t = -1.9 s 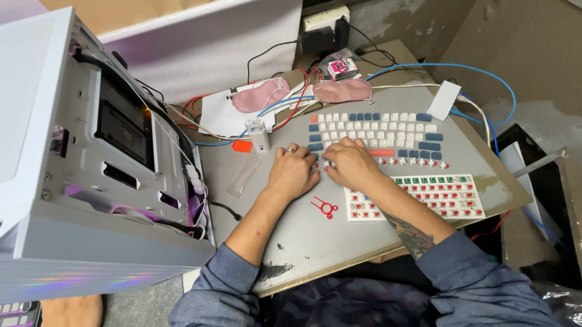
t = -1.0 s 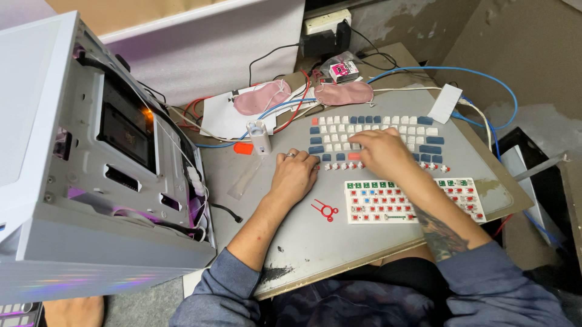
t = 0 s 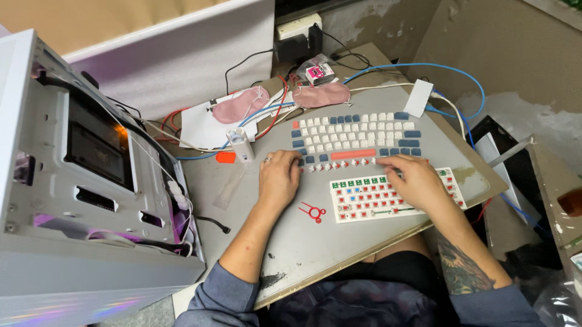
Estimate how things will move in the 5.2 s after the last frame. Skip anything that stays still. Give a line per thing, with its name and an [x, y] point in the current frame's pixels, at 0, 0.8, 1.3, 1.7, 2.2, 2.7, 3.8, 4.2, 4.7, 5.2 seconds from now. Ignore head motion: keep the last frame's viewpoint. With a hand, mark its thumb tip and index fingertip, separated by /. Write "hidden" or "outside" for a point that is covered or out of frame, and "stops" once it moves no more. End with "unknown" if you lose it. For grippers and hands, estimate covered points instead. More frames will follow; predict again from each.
red switch puller: [314, 213] [314, 213] [314, 213] [314, 213] [314, 213] [314, 213] [314, 213] [314, 213] [322, 226] [348, 212]
left hand: [296, 164]/[299, 158] [293, 174]/[289, 170] [291, 182]/[287, 167] [294, 175]/[293, 169] [293, 178]/[294, 170] [295, 172]/[297, 168] [297, 175]/[298, 170] [311, 206]/[315, 193] [308, 227]/[306, 220] [347, 215]/[344, 212]
right hand: [388, 170]/[381, 162] [326, 176]/[319, 168] [321, 175]/[315, 163] [309, 175]/[308, 167] [308, 176]/[310, 168] [337, 168]/[334, 155] [355, 175]/[355, 165] [405, 154]/[408, 151] [338, 228]/[339, 219] [351, 223]/[351, 216]

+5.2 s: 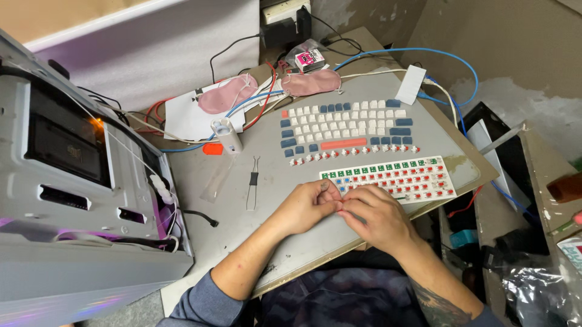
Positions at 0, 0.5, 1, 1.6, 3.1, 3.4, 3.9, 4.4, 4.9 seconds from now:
red switch puller: [340, 203] [357, 185] hidden hidden [335, 178] hidden hidden hidden hidden
left hand: [339, 206]/[336, 203] [323, 194]/[323, 171] [327, 206]/[322, 161] [329, 219]/[322, 162] [327, 221]/[319, 161] [326, 222]/[319, 162] [325, 223]/[317, 161] [328, 220]/[320, 161] [330, 221]/[323, 163]
right hand: [343, 215]/[344, 207] [357, 189]/[356, 183] [347, 184]/[347, 178] [346, 184]/[346, 179] [334, 187]/[333, 177] [336, 186]/[333, 174] [331, 190]/[333, 175] [337, 190]/[334, 170] [339, 189]/[341, 176]

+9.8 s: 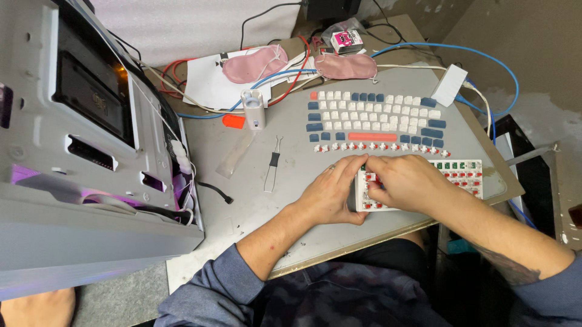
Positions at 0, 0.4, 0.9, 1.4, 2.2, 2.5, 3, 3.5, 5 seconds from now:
red switch puller: [380, 181] [381, 181] [374, 178] [367, 176] hidden hidden hidden [380, 161] [399, 177]
left hand: [361, 217]/[366, 155] [362, 216]/[368, 157] [362, 217]/[364, 156] [356, 217]/[352, 157] [356, 221]/[351, 158] [356, 221]/[348, 154] [357, 219]/[347, 153] [357, 217]/[351, 157] [356, 209]/[364, 172]
right hand: [373, 187]/[375, 169] [374, 188]/[380, 175] [374, 188]/[373, 172] [365, 187]/[366, 173] [365, 185]/[364, 167] [361, 186]/[361, 172] [362, 188]/[365, 175] [378, 172]/[373, 159] [390, 183]/[391, 169]

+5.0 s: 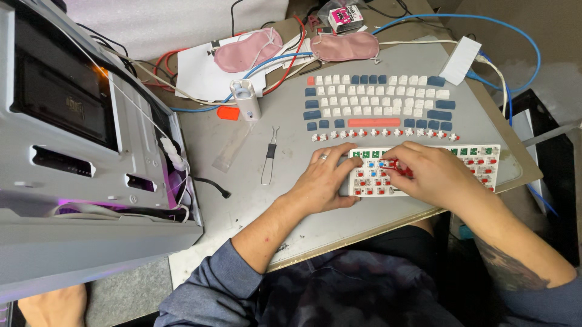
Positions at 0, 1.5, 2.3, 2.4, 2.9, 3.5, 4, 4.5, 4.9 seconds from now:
red switch puller: [399, 168] [377, 169] [379, 169] [378, 169] [379, 170] [382, 168] [382, 169] [380, 169] hidden
right hand: [389, 175]/[390, 159] [373, 177]/[379, 164] [377, 177]/[383, 162] [375, 179]/[381, 161] [373, 179]/[379, 161] [374, 178]/[380, 156] [376, 178]/[382, 159] [375, 179]/[377, 161] [376, 178]/[382, 162]

